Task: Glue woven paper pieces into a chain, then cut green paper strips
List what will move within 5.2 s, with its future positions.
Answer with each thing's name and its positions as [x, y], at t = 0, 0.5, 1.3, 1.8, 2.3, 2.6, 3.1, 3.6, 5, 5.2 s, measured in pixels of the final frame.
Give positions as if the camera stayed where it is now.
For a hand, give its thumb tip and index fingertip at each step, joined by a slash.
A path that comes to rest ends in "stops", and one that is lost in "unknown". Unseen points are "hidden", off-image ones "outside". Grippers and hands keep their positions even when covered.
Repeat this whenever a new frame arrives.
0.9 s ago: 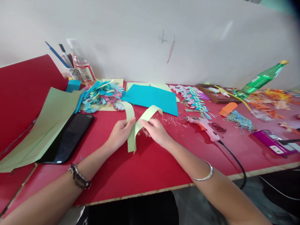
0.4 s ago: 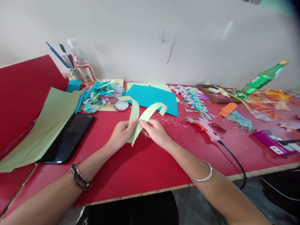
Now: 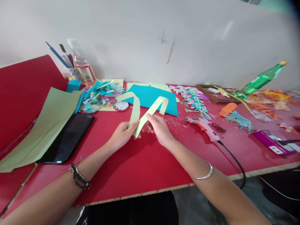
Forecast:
light green paper strip: [136, 106] [119, 107] [91, 108] [74, 115] [54, 125] stops
light green paper strip: [154, 108] [157, 104] [159, 103] [155, 103] [151, 106] [137, 157] [141, 166] [142, 165] [118, 169] [127, 167]
left hand: [141, 121]/[141, 134] [137, 118]/[138, 133] [95, 132]/[83, 145] unknown
right hand: [145, 115]/[147, 126] [146, 115]/[148, 126] [147, 114]/[150, 125] [143, 117]/[146, 127] [143, 127]/[141, 125] [146, 154]/[141, 156] [149, 165]/[145, 164] [150, 167]/[150, 168] [148, 160]/[150, 162] [148, 161]/[150, 162]

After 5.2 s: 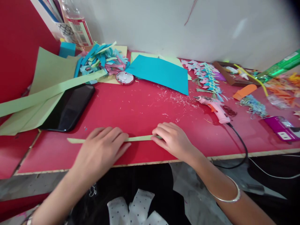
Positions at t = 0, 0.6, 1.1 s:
light green paper strip: [131, 139] [125, 141] [125, 141]
left hand: [129, 143]/[127, 140] [142, 139]/[136, 144] [142, 138]/[136, 143]
right hand: [152, 136]/[154, 137] [164, 134]/[168, 138] [179, 130]/[183, 135]

